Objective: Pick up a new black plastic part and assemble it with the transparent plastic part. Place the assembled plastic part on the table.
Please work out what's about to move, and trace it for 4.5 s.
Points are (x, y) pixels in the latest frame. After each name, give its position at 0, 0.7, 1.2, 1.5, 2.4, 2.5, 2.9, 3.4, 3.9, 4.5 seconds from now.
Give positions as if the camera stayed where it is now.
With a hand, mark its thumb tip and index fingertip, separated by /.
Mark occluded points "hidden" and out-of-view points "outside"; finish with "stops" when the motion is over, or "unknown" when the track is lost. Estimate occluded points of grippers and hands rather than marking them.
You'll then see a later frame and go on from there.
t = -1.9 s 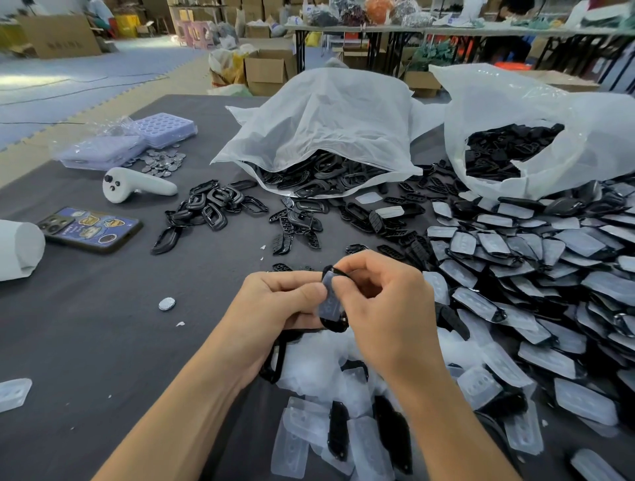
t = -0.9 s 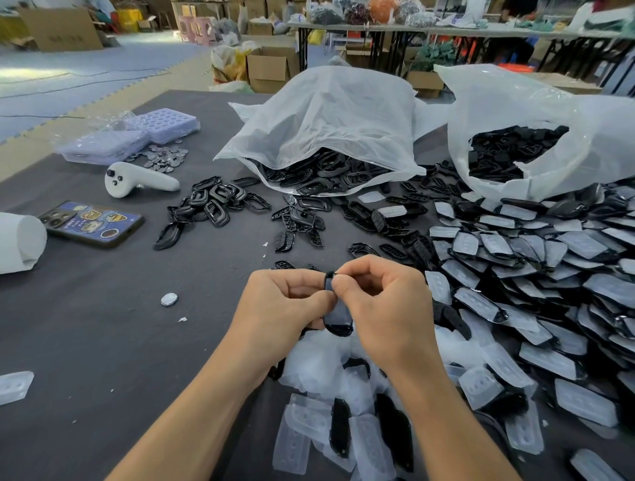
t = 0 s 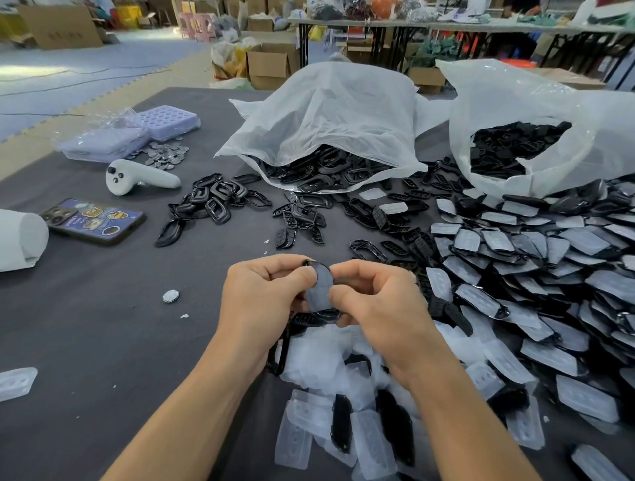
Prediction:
black plastic shell with translucent cover: (317, 287) (317, 286) (294, 278) (319, 276) (329, 289) (328, 289) (336, 287) (337, 278) hidden hidden
left hand: (310, 275)/(317, 268) (311, 271)/(314, 257) (287, 263)/(292, 250) (305, 264)/(310, 258) (318, 282)/(325, 278) (314, 284)/(323, 277) (320, 285)/(334, 280) (315, 265)/(322, 255) (276, 227)/(289, 216) (294, 210)/(305, 212)
right hand: (328, 292)/(318, 282) (337, 284)/(338, 298) (346, 291)/(349, 301) (344, 274)/(333, 260) (334, 289)/(332, 288) (335, 287)/(333, 288) (346, 276)/(341, 283) (335, 292)/(333, 266) (419, 238)/(410, 208) (380, 216)/(365, 213)

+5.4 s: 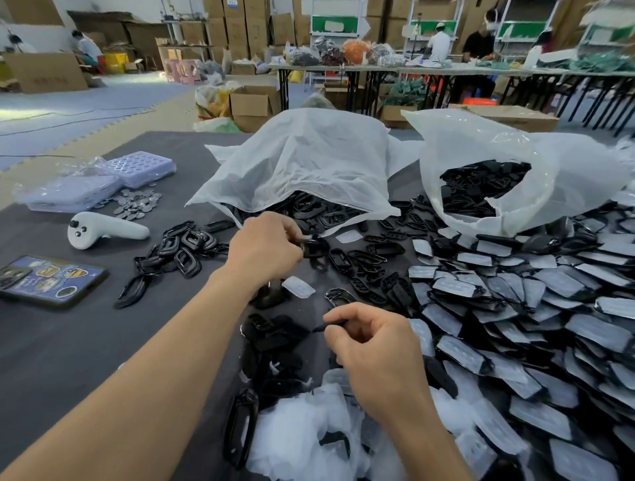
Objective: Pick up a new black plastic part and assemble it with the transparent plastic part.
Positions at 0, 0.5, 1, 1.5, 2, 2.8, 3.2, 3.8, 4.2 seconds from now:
black plastic oval frame: (310, 243) (309, 282) (305, 334) (297, 336) (296, 331) (300, 337) (293, 338) (299, 335) (286, 329)
black plastic button insert: (329, 325) (330, 316) (307, 334) (300, 335) (299, 330) (302, 337) (295, 338) (300, 335) (287, 329)
left hand: (294, 252)/(302, 247) (287, 286)/(298, 270) (286, 335)/(295, 320) (286, 342)/(286, 320) (283, 337)/(282, 320) (310, 351)/(295, 323) (298, 352)/(298, 329) (309, 360)/(304, 320) (291, 345)/(284, 318)
right hand: (329, 329)/(322, 317) (342, 318)/(331, 305) (335, 340)/(305, 322) (314, 353)/(305, 330) (326, 330)/(302, 332) (321, 336)/(314, 320) (311, 341)/(306, 328) (327, 321)/(314, 334) (336, 313)/(332, 325)

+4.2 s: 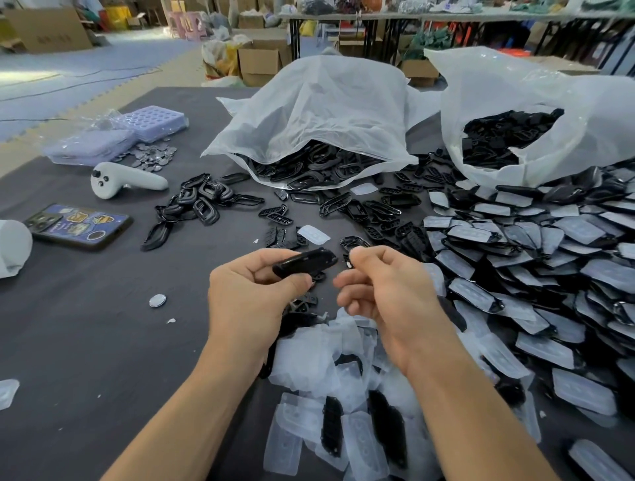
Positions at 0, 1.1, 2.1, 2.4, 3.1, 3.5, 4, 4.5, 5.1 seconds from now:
black plastic oval frame: (305, 264) (256, 260) (306, 287) (311, 289) (314, 284) (319, 286) (317, 296) (318, 295) (316, 288)
black plastic button insert: (306, 264) (257, 260) (306, 285) hidden hidden hidden hidden hidden hidden
translucent plastic cover: (314, 235) (310, 233) (340, 275) (314, 283) (322, 284) (321, 284) (318, 295) (318, 293) (317, 287)
left hand: (309, 280)/(303, 253) (262, 266)/(252, 251) (304, 296)/(311, 277) (335, 289)/(323, 269) (337, 308)/(329, 268) (322, 300)/(336, 283) (306, 282)/(317, 272) (300, 292)/(316, 277) (298, 284)/(309, 278)
right hand: (353, 251)/(349, 262) (320, 240)/(318, 235) (345, 252)/(340, 263) (316, 272)/(321, 279) (325, 272)/(329, 282) (322, 266)/(334, 277) (312, 276)/(327, 293) (325, 288)/(319, 285) (333, 283)/(317, 281)

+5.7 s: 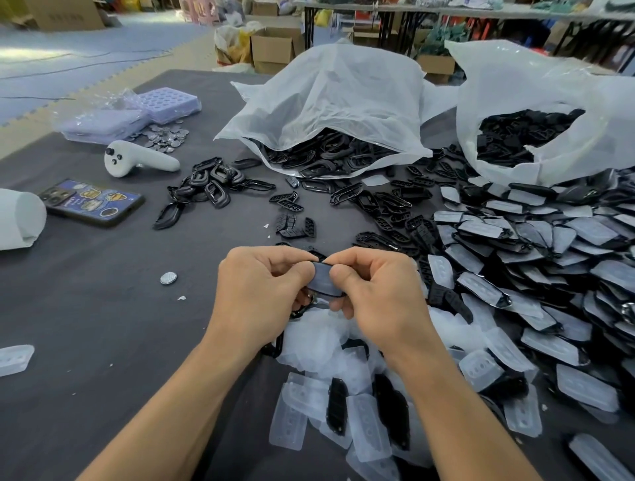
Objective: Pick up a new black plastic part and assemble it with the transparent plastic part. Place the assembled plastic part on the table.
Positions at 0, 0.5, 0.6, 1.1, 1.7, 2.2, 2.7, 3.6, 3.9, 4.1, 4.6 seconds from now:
black plastic oval frame: (324, 279) (324, 270) (327, 271) (340, 270) hidden hidden hidden hidden hidden hidden hidden
translucent plastic cover: (324, 279) (325, 270) (327, 271) (338, 270) hidden hidden hidden hidden hidden hidden hidden
black plastic oval frame: hidden hidden hidden hidden (364, 246) (340, 229) (280, 215) (294, 251) (314, 263) stops
left hand: (305, 265)/(319, 260) (310, 265)/(322, 258) (310, 266)/(324, 256) (308, 260)/(322, 254) (287, 233)/(292, 214) (313, 229)/(331, 219) (291, 219)/(298, 209) (300, 250)/(308, 253) (317, 268)/(335, 249) (316, 267)/(331, 261) (327, 272)/(337, 282)
right hand: (336, 268)/(322, 269) (325, 275)/(324, 257) (330, 279)/(326, 258) (339, 287)/(339, 258) (376, 252)/(361, 233) (353, 226)/(338, 213) (347, 222)/(329, 205) (334, 253)/(332, 251) (343, 264)/(342, 264) (341, 271)/(337, 263) (340, 272)/(338, 258)

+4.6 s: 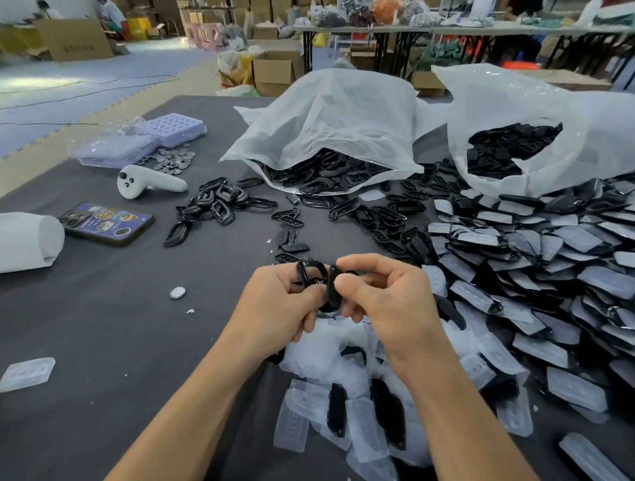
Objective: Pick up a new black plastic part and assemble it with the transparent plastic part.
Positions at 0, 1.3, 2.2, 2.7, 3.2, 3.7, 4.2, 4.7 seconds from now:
black plastic oval frame: (313, 276) (328, 285) (317, 277) (273, 266) (288, 269) (292, 272) (320, 286) (319, 285)
black plastic button insert: (334, 287) (333, 291) (319, 277) (274, 266) (289, 269) (293, 272) (321, 285) (320, 284)
translucent plastic cover: hidden hidden hidden hidden hidden (386, 277) (355, 285) (348, 292)
left hand: (325, 283)/(334, 292) (326, 288)/(336, 272) (315, 278)/(327, 258) (279, 263)/(284, 260) (293, 267)/(298, 262) (298, 271)/(302, 266) (324, 284)/(332, 279) (328, 285)/(335, 275)
right hand: (337, 282)/(335, 269) (338, 282)/(337, 279) (330, 288)/(328, 290) (361, 287)/(349, 266) (386, 284)/(368, 273) (398, 282)/(381, 279) (350, 267)/(353, 269) (347, 272)/(340, 272)

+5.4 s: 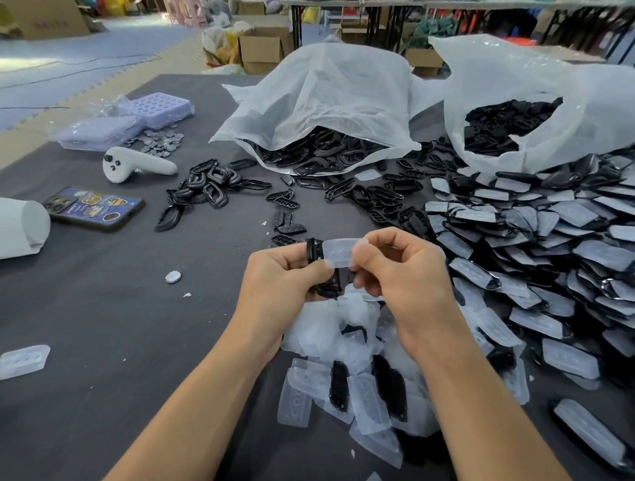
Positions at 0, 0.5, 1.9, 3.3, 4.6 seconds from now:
black plastic oval frame: (322, 268) (340, 276) (342, 276) (333, 272) hidden
translucent plastic cover: (341, 252) (341, 273) (342, 277) (333, 273) hidden
left hand: (342, 261)/(344, 249) (349, 273)/(356, 265) (333, 258)/(335, 247) (323, 258)/(326, 255) (248, 198)/(252, 168)
right hand: (352, 252)/(355, 251) (342, 260)/(343, 260) (344, 257)/(344, 263) (347, 272)/(330, 263) (353, 206)/(348, 195)

